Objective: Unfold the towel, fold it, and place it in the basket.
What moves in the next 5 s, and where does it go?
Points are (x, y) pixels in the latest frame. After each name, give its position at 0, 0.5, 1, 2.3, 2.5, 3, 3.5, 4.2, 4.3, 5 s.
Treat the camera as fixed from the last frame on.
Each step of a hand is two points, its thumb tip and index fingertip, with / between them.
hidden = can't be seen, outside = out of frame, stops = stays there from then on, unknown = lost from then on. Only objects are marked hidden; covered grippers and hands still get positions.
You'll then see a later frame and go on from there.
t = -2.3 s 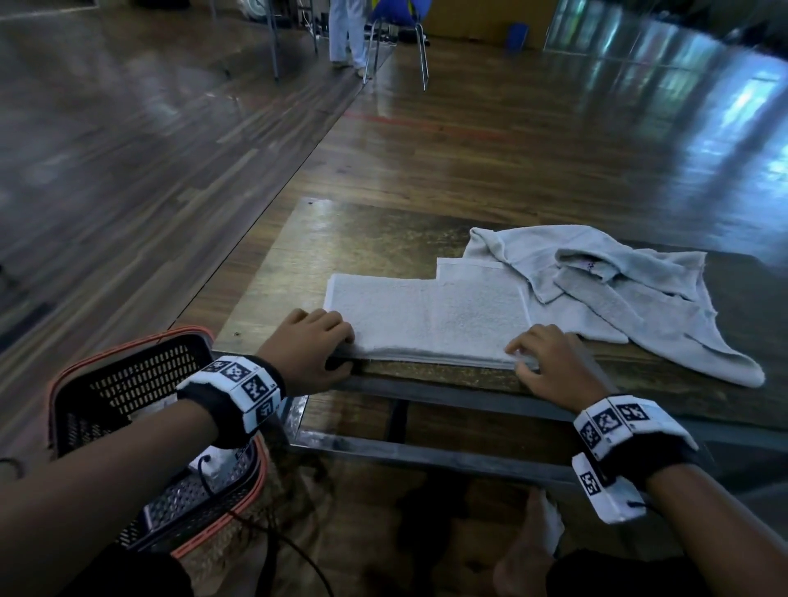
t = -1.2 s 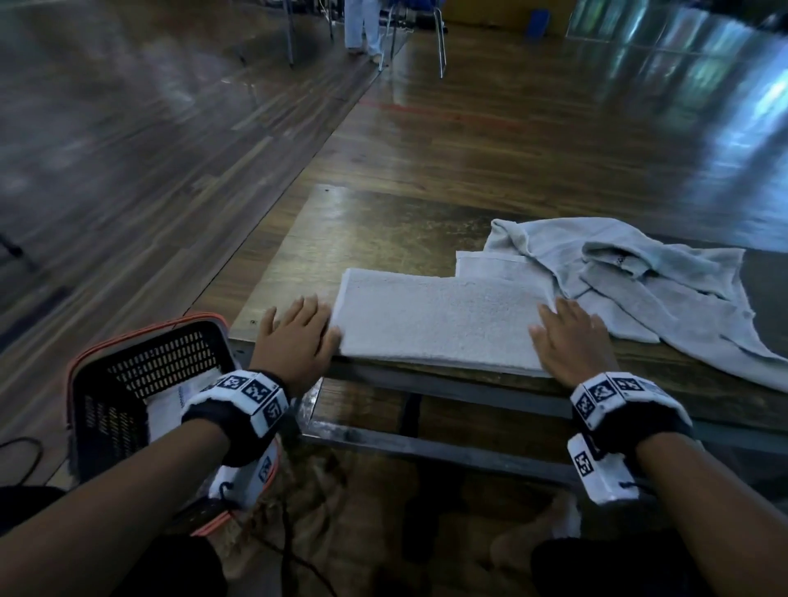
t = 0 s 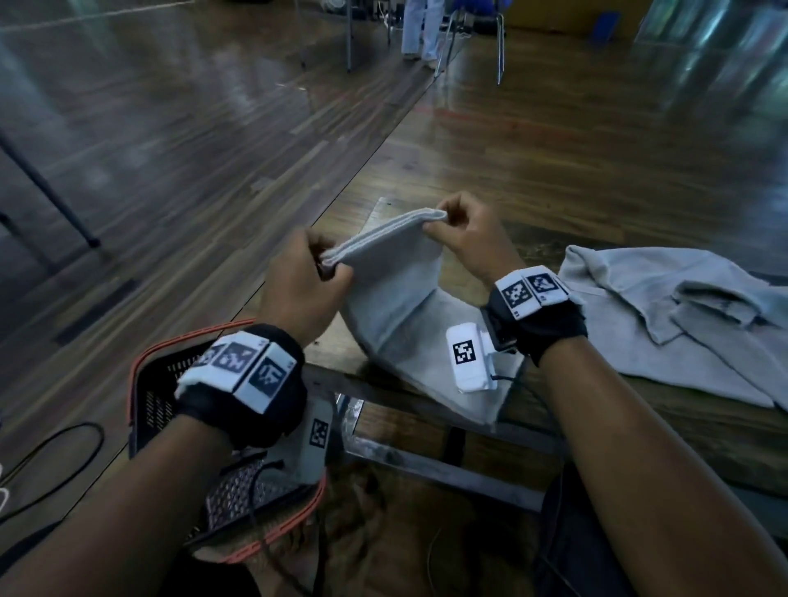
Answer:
white towel with checkered stripe: (400, 308) (438, 325) (443, 334) (477, 379) (483, 376) (484, 376) (484, 371) (479, 365) (481, 366) (490, 407)
left hand: (344, 262)/(337, 244) (436, 372)/(442, 352) (450, 414)/(459, 388) (456, 356)/(440, 359) (442, 323)/(448, 303) (449, 326)/(435, 316) (451, 312)/(416, 322) (442, 337)/(428, 309) (419, 326)/(420, 322) (439, 411)/(441, 406)
right hand: (424, 225)/(434, 218) (485, 283)/(487, 293) (500, 318)/(503, 311) (518, 351)/(514, 342) (517, 342)/(522, 318) (524, 322)/(533, 325) (528, 317)/(529, 316) (532, 356)/(550, 332) (558, 351)/(556, 351) (545, 409)/(537, 394)

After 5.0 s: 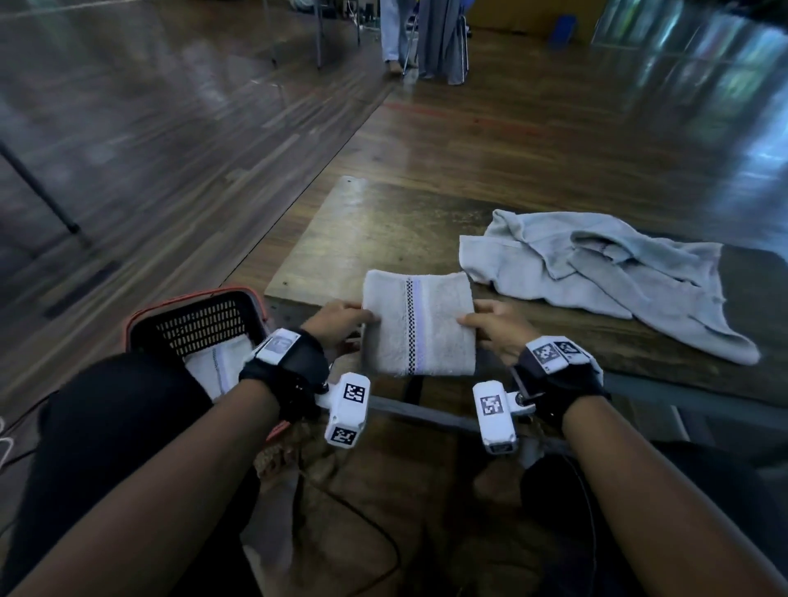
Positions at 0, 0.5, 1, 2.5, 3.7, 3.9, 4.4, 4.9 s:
white towel with checkered stripe: (419, 324) (313, 458) (214, 396) (225, 367) stops
white towel with checkered stripe: (569, 256) (569, 256) (569, 256) (569, 256) (569, 256) (569, 256) (564, 257) (552, 268)
left hand: (377, 321)/(380, 322) (258, 488)/(267, 467) (169, 403)/(173, 400) (205, 368)/(194, 362) (495, 189)/(462, 198) (522, 233)/(506, 235) (562, 281)/(553, 270) (565, 239)/(553, 234)
right hand: (456, 319)/(455, 313) (350, 442)/(344, 426) (239, 375)/(239, 378) (228, 367)/(235, 346) (600, 234)/(606, 236) (596, 269)/(601, 277) (574, 277)/(565, 265) (570, 251)/(569, 246)

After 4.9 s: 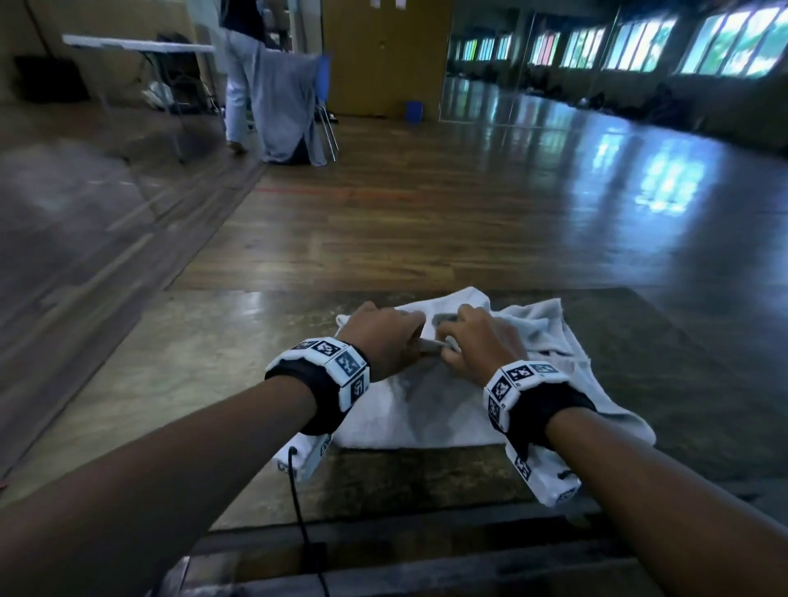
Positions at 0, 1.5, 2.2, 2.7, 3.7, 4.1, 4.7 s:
white towel with checkered stripe: (425, 375) (250, 70) hidden (172, 152) (280, 406) (283, 468) (277, 490)
right hand: (441, 347)/(440, 340) outside unknown

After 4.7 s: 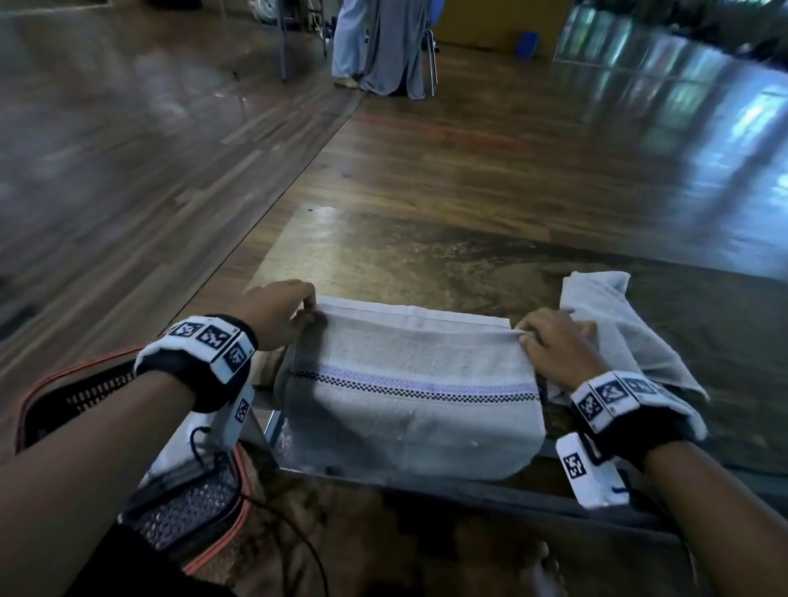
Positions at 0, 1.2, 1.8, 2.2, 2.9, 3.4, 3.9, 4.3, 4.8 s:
white towel with checkered stripe: (412, 388) (409, 385) (409, 392) (437, 425) (498, 585) (470, 501) (440, 310) (443, 311) (427, 375)
left hand: (309, 313)/(309, 311) (333, 301)/(314, 297) (334, 320)/(320, 315) (307, 367)/(295, 360) (283, 433)/(260, 451) (269, 401)/(275, 390) (251, 127)/(259, 134) (284, 301)/(286, 301) (311, 348)/(314, 338)
right hand: (523, 331)/(514, 335) (499, 331)/(510, 336) (511, 354)/(510, 357) (599, 387)/(584, 375) (754, 422)/(751, 429) (701, 431)/(704, 447) (675, 189)/(666, 188) (605, 333)/(604, 336) (539, 357)/(530, 357)

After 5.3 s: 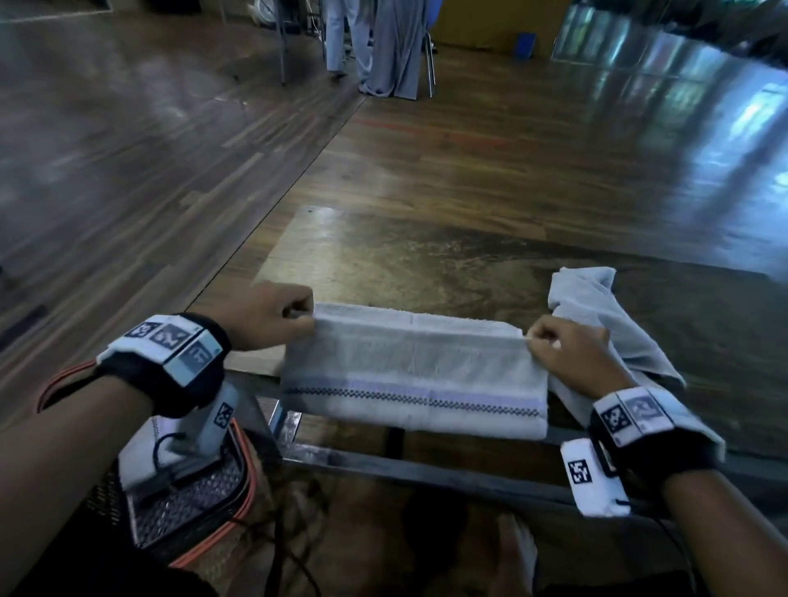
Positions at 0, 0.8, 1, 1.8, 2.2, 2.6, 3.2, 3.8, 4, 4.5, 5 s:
white towel with checkered stripe: (416, 369) (415, 329) (412, 311) (416, 318) (418, 318) (417, 319) (421, 334) (422, 333) (423, 334) (398, 331) (357, 319)
left hand: (316, 323)/(300, 324) (311, 279)/(315, 273) (304, 264)/(311, 249) (291, 353)/(299, 344) (314, 332)/(328, 326) (310, 334)/(319, 331) (325, 326)/(323, 325) (356, 342)/(352, 302) (327, 338)/(313, 305) (313, 347)/(288, 370) (272, 312)/(261, 311)
right hand: (528, 335)/(531, 346) (522, 296)/(517, 281) (527, 291)/(520, 275) (519, 387)/(512, 370) (509, 361)/(497, 360) (514, 367)/(498, 365) (515, 342)/(505, 348) (469, 350)/(466, 323) (499, 364)/(503, 334) (397, 295)/(393, 290) (327, 253)/(316, 252)

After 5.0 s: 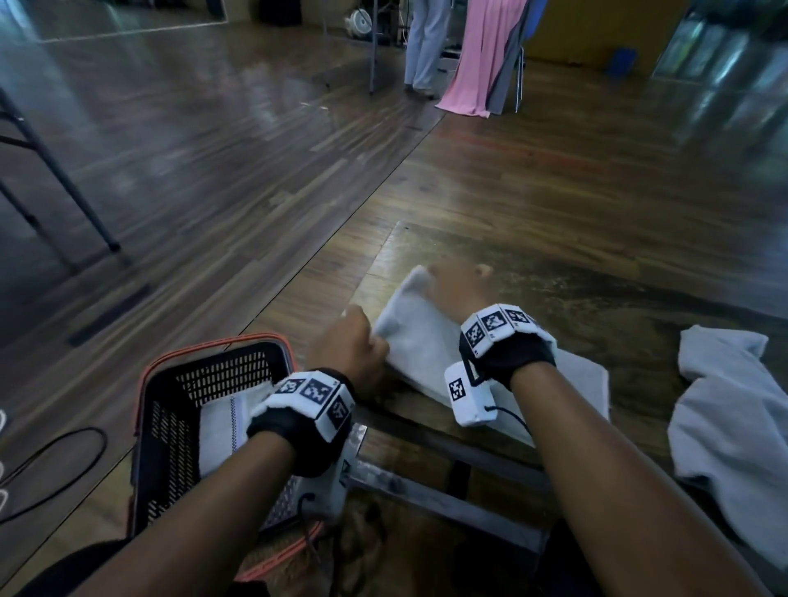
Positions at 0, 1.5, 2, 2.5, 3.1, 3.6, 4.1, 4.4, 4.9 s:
white towel with checkered stripe: (462, 357) (491, 372) (532, 426) (542, 424) (541, 418) (541, 411) (542, 409) (542, 412) outside
left hand: (377, 337)/(365, 334) (459, 349)/(480, 327) (509, 407)/(496, 424) (511, 361)/(514, 354) (498, 346)/(502, 346) (532, 396)/(527, 355) (494, 367)/(469, 384) (506, 373)/(493, 393) outside/(465, 569)
right hand: (436, 281)/(423, 278) (513, 432)/(496, 424) (589, 397)/(575, 392) (599, 381)/(593, 381) (599, 379)/(596, 371) (560, 401)/(568, 371) (598, 387)/(607, 419) (579, 394)/(591, 420) outside/(564, 596)

